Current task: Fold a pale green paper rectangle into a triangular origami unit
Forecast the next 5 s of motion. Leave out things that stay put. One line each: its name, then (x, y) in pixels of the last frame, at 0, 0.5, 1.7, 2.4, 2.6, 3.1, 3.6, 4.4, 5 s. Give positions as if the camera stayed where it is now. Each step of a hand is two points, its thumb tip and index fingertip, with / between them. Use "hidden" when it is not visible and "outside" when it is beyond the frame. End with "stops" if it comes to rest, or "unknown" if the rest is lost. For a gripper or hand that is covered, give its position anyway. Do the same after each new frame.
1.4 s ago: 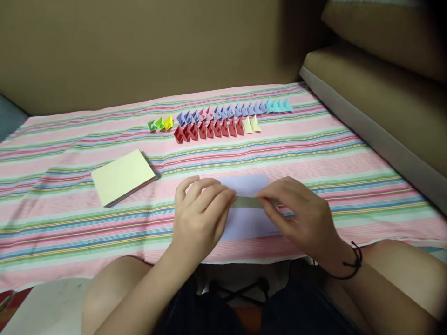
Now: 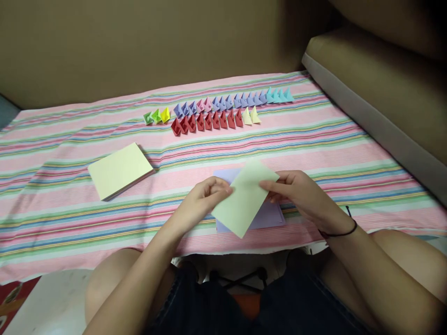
left hand: (236, 189)/(232, 195) (232, 183)/(230, 184) (227, 192)/(234, 187) (245, 218)/(237, 221) (235, 202)/(231, 212) (245, 208)/(241, 189) (242, 204)/(236, 185) (245, 206)/(235, 185) (240, 196)/(237, 192)
right hand: (259, 184)/(259, 187) (253, 191)/(252, 199) (273, 205)/(265, 206) (259, 205)/(253, 205) (256, 192)/(254, 188) (252, 183)/(251, 181) stops

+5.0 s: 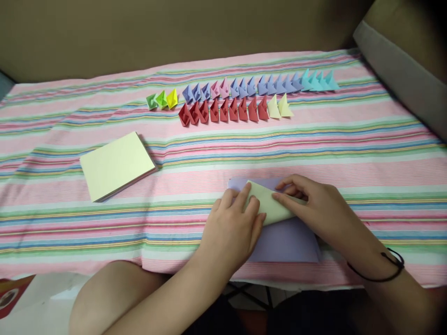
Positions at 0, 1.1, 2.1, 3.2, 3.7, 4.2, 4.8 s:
left hand: (264, 215)/(257, 205) (254, 203)/(256, 199) (266, 220)/(256, 201) (257, 213)/(256, 192) (259, 213)/(257, 194) (257, 215)/(258, 199) (255, 216)/(259, 199)
right hand: (277, 194)/(277, 192) (276, 225)/(261, 219) (274, 228)/(268, 217) (282, 218)/(268, 202) (277, 207)/(264, 200) (281, 210)/(267, 200) (282, 211)/(267, 200)

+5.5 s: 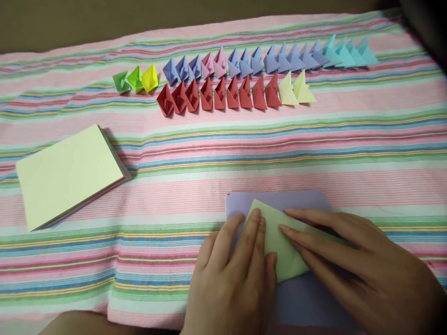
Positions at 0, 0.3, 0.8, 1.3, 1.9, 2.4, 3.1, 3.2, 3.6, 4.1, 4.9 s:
pale green paper sheet: (275, 243) (275, 242) (274, 243) (274, 243) (276, 244) (276, 244) (283, 244) (285, 245) (284, 244) (283, 241) (284, 239)
left hand: (268, 256)/(269, 229) (268, 256)/(269, 228) (267, 253)/(268, 224) (268, 252)/(268, 221) (269, 247)/(270, 219) (266, 247)/(267, 220) (273, 257)/(266, 235) (273, 255)/(266, 234) (273, 256)/(268, 227) (274, 255)/(264, 224) (274, 253)/(265, 222)
right hand: (308, 249)/(285, 230) (306, 248)/(284, 231) (308, 246)/(285, 229) (306, 245)/(285, 228) (304, 238)/(282, 226) (302, 237)/(280, 225) (308, 319)/(273, 271) (316, 324)/(275, 275) (323, 320)/(281, 273) (325, 306)/(291, 292) (389, 282)/(393, 220)

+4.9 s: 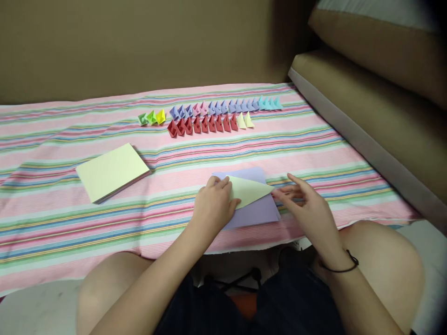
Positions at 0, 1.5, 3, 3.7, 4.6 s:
pale green paper sheet: (241, 192) (240, 192) (235, 191) (234, 193) (232, 197)
left hand: (237, 200)/(232, 187) (237, 200)/(233, 188) (236, 200)/(232, 183) (234, 199)/(232, 183) (220, 192)/(232, 185)
right hand: (275, 191)/(285, 174) (266, 189)/(273, 174) (241, 196)/(233, 186) (244, 199)/(232, 182) (246, 204)/(236, 193)

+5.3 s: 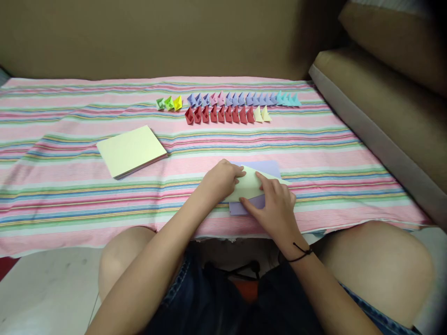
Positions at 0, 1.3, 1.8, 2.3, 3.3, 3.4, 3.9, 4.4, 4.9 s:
pale green paper sheet: (247, 185) (248, 182) (251, 181) (251, 185) (249, 184) (252, 183) (258, 198) (253, 174) (252, 169)
left hand: (234, 180)/(246, 175) (242, 200)/(239, 197) (242, 200)/(240, 204) (221, 206)/(219, 211) (247, 173)/(242, 169) (249, 171)/(247, 180) (259, 176)/(255, 186) (252, 170)/(248, 174) (257, 179)/(253, 180)
right hand: (244, 196)/(257, 174) (261, 200)/(249, 190) (259, 202)/(250, 188) (259, 202)/(250, 187) (260, 172)/(266, 182) (265, 174)/(270, 185) (274, 178)/(271, 186) (260, 180)/(259, 185) (271, 168)/(267, 173)

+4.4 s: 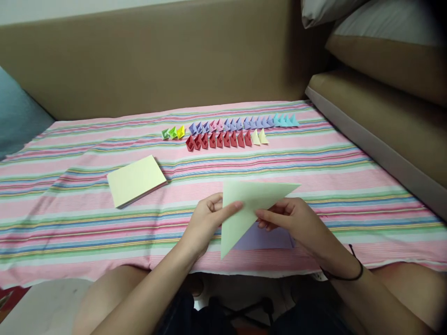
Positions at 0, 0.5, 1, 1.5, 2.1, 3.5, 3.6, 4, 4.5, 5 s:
pale green paper sheet: (247, 207) (246, 201) (248, 206) (249, 207) (248, 207) (253, 199) (252, 201) (250, 203) (252, 204) (241, 200)
left hand: (243, 204)/(242, 207) (250, 213)/(249, 211) (254, 219)/(251, 218) (253, 219)/(251, 217) (252, 220)/(249, 218) (225, 189)/(248, 200) (224, 190)/(253, 202) (228, 191)/(257, 203) (243, 205)/(247, 197) (243, 212)/(238, 215)
right hand: (253, 215)/(254, 218) (265, 201)/(262, 204) (289, 183)/(287, 187) (287, 189)/(288, 194) (302, 176)/(298, 177) (287, 188)/(282, 178) (286, 189)/(281, 178) (285, 190)/(279, 179) (289, 187)/(282, 175) (243, 237)/(269, 173)

